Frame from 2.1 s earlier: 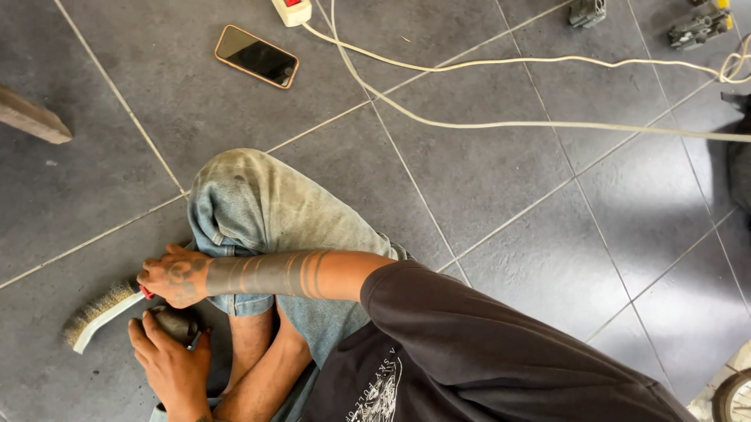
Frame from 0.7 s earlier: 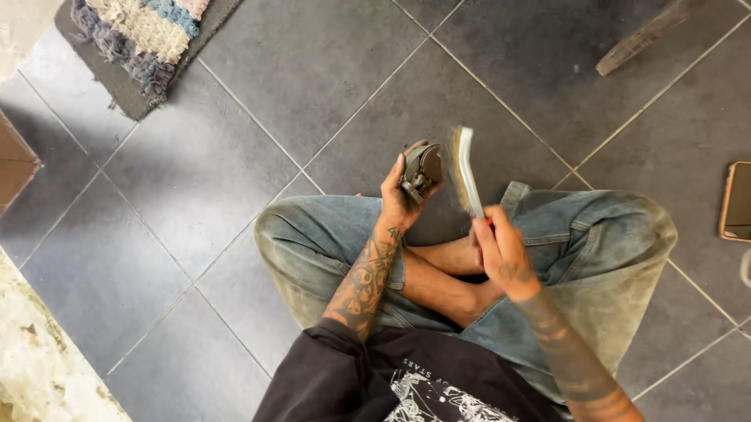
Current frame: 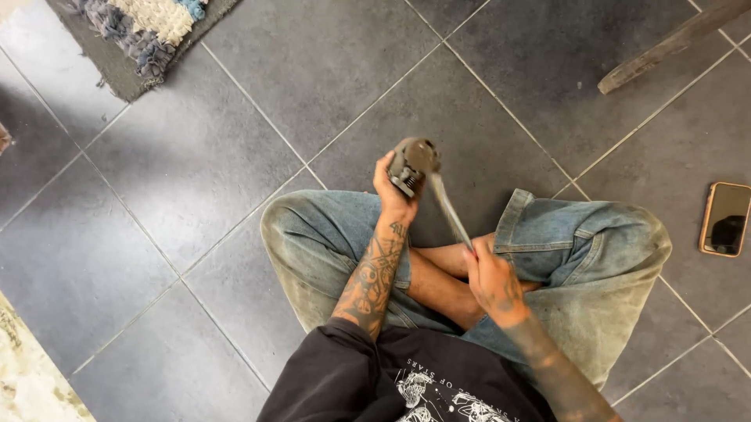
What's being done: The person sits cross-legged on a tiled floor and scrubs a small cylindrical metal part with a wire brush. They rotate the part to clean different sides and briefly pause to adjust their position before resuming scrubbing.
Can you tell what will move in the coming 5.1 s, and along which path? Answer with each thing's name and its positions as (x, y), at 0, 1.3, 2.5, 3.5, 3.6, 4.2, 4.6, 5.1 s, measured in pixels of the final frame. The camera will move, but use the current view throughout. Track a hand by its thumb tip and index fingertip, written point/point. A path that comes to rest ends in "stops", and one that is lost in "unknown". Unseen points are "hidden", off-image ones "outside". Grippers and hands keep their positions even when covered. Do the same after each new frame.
wire brush with red handle: (446, 205) (438, 154) (455, 245) (462, 156) (460, 143) (501, 152) (450, 256) (468, 203)
cylindrical metal part with spring: (413, 165) (417, 179) (396, 150) (429, 193) (432, 193) (463, 204) (409, 174) (435, 186)
left hand: (391, 157)/(403, 148) (400, 161)/(419, 154) (376, 147)/(405, 134) (417, 176)/(431, 169) (420, 172)/(434, 164) (459, 186)/(472, 181) (390, 165)/(395, 155) (425, 170)/(436, 162)
right hand: (465, 253)/(472, 258) (455, 198)/(465, 199) (471, 282)/(474, 295) (469, 206)/(473, 203) (466, 201)/(472, 197) (497, 197)/(495, 209) (461, 292)/(457, 297) (473, 245)/(474, 251)

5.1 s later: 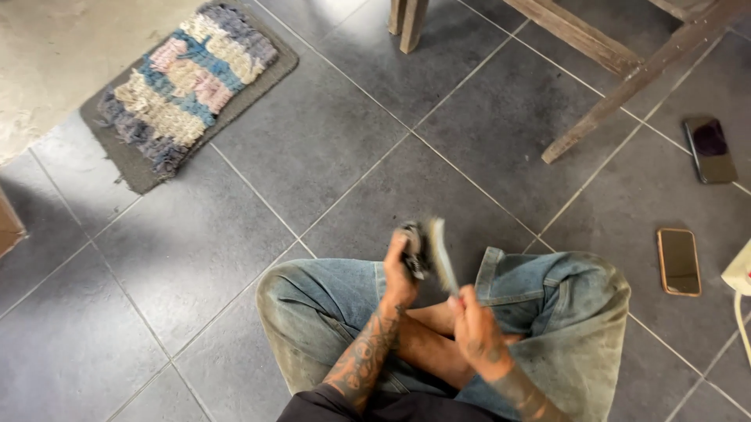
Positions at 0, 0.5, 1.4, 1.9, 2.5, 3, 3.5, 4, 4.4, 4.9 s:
wire brush with red handle: (444, 263) (480, 221) (463, 226) (454, 216) (444, 283) (419, 291) (440, 225) (440, 237) (431, 298) (426, 281)
cylindrical metal part with spring: (414, 250) (446, 272) (422, 261) (422, 256) (401, 246) (382, 245) (415, 257) (418, 257) (394, 250) (393, 246)
left hand: (404, 236)/(413, 228) (444, 252)/(441, 239) (408, 248)/(418, 242) (413, 242)/(419, 230) (387, 235)/(393, 222) (366, 236)/(382, 225) (405, 243)/(414, 231) (409, 242)/(420, 238) (381, 240)/(390, 234) (381, 235)/(385, 227)
right hand: (453, 301)/(456, 307) (484, 261)/(478, 272) (465, 267)/(460, 282) (458, 252)/(460, 269) (456, 322)/(460, 327) (433, 330)/(444, 345) (446, 265)/(452, 276) (447, 274)/(453, 286) (444, 333)/(446, 344) (435, 327)/(451, 311)

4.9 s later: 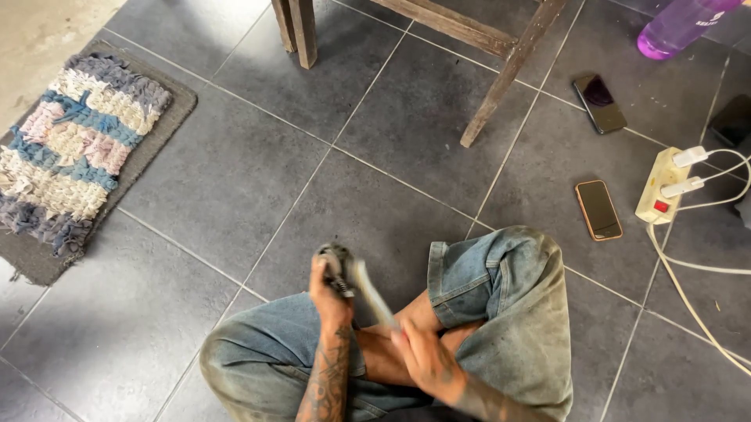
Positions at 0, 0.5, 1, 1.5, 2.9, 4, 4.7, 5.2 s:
wire brush with red handle: (374, 300) (379, 273) (358, 229) (372, 256) (412, 294) (408, 381) (450, 242) (398, 235)
cylindrical metal part with spring: (338, 270) (353, 278) (349, 282) (353, 286) (384, 318) (353, 393) (353, 288) (357, 280)
left hand: (323, 262)/(325, 253) (337, 268)/(343, 262) (334, 271)/(350, 263) (338, 272)/(347, 268) (370, 307)/(377, 293) (335, 394)/(337, 356) (334, 279)/(343, 261) (340, 269)/(348, 257)
right hand: (394, 343)/(404, 323) (398, 313)/(398, 311) (374, 269)/(383, 274) (390, 292)/(395, 303) (426, 337)/(433, 354) (436, 421)/outside (476, 257)/(471, 252) (418, 235)/(425, 234)

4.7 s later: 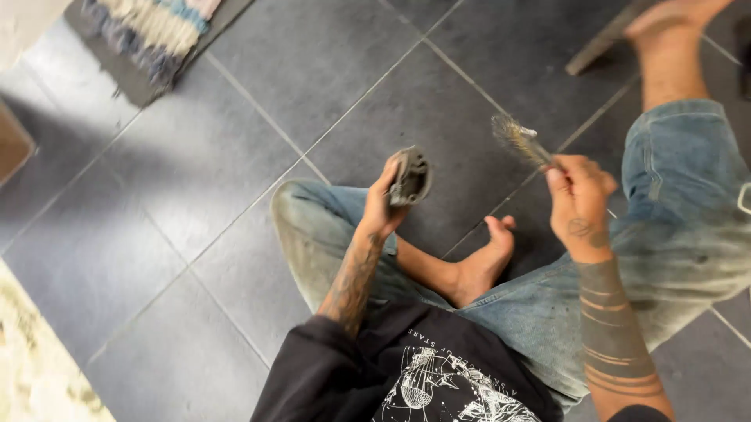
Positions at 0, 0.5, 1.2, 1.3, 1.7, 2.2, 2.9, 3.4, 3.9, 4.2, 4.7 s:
wire brush with red handle: (530, 148) (468, 141) (471, 155) (480, 155) (459, 186) (438, 214) (456, 190) (425, 230) (440, 227) (517, 152) (430, 187)
cylindrical metal part with spring: (410, 177) (413, 175) (418, 181) (420, 185) (411, 182) (421, 191) (416, 193) (427, 209) (427, 199) (397, 180) (404, 182)
left hand: (396, 162)/(407, 150) (401, 160)/(410, 152) (412, 162)/(426, 162) (413, 166)/(429, 165) (406, 165)/(422, 160) (424, 174)/(439, 169) (415, 177)/(431, 177) (427, 191)/(443, 191) (426, 179)/(440, 180) (382, 166)/(399, 161) (393, 169)/(400, 154)
right hand: (552, 169)/(548, 164) (488, 146)/(497, 147) (497, 160)/(493, 166) (501, 155)/(507, 164) (501, 167)/(494, 173) (465, 188)/(473, 193) (507, 158)/(508, 178) (475, 194)/(467, 210) (467, 223)/(477, 216) (524, 178)/(528, 198) (440, 227)/(442, 194)

